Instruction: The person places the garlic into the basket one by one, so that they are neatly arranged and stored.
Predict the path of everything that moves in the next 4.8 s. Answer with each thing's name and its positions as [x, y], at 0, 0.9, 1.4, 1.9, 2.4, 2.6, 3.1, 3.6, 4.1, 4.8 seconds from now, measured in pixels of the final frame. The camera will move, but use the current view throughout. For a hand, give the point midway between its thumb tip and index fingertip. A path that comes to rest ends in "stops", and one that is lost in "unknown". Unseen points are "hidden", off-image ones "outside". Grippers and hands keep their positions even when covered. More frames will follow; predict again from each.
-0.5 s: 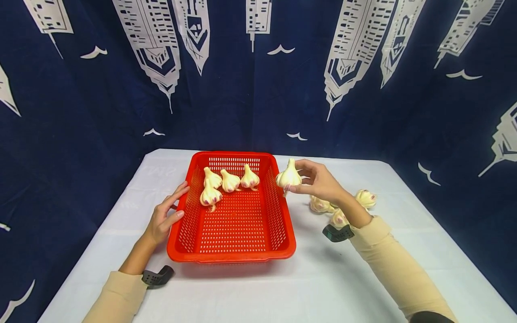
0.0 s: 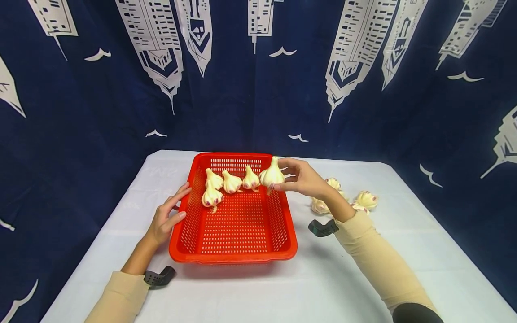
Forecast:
white garlic bulb: [272, 176] [244, 175] [226, 173] [226, 181] [232, 188] [233, 192] [235, 196] stops
right hand: [279, 176] [252, 177] [234, 174] [235, 181] [240, 188] [241, 192] [243, 196] [243, 198] [244, 197] [242, 186]

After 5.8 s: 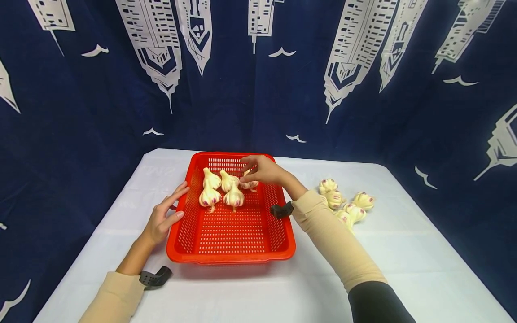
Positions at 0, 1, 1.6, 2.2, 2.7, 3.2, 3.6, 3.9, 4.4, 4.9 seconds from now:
right hand: [246, 171] [273, 171] [284, 175] [298, 178] [311, 182] [319, 187] [323, 191] [324, 196] [323, 198] [324, 200]

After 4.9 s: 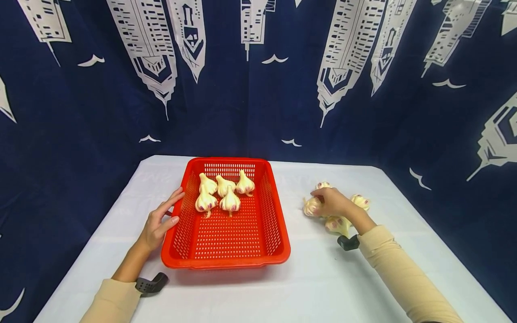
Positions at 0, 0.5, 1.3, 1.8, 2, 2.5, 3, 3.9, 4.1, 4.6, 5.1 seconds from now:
white garlic bulb: [313, 206] [312, 205] [311, 199] [308, 196] [307, 194] [308, 193] [302, 190] [295, 186] [294, 186] [289, 183] [287, 181]
right hand: [319, 203] [318, 202] [313, 198] [310, 196] [309, 194] [308, 193] [305, 191] [297, 188] [296, 187] [293, 185] [291, 182]

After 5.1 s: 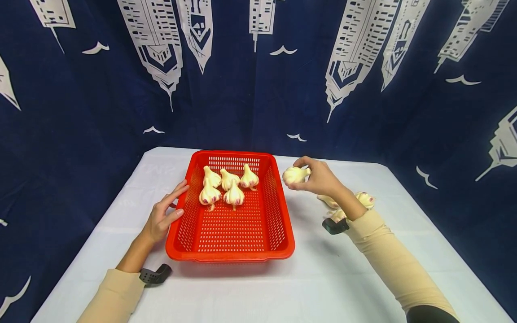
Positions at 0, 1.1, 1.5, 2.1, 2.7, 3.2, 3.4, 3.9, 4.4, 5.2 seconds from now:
white garlic bulb: [294, 177] [280, 167] [268, 166] [262, 168] [251, 168] [248, 175] [247, 178] [248, 185] [251, 193] [254, 192]
right hand: [297, 178] [283, 167] [272, 167] [264, 168] [255, 169] [254, 178] [253, 180] [252, 185] [257, 190] [257, 185]

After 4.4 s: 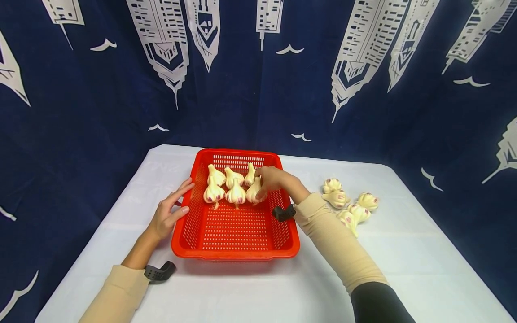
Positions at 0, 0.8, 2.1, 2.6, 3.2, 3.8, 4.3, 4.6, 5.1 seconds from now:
right hand: [261, 189] [262, 184] [268, 179] [275, 177] [287, 176] [309, 177] [323, 180] [329, 183] [336, 187]

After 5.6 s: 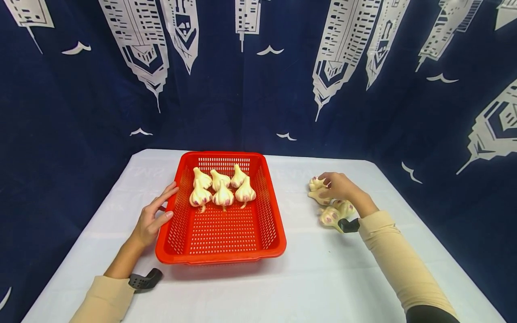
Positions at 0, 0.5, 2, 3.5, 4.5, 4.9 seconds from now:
white garlic bulb: [322, 196] [322, 194] [321, 188] [299, 175] [281, 170] [271, 166]
right hand: [325, 188] [327, 192] [327, 189] [303, 176] [286, 173] [277, 169]

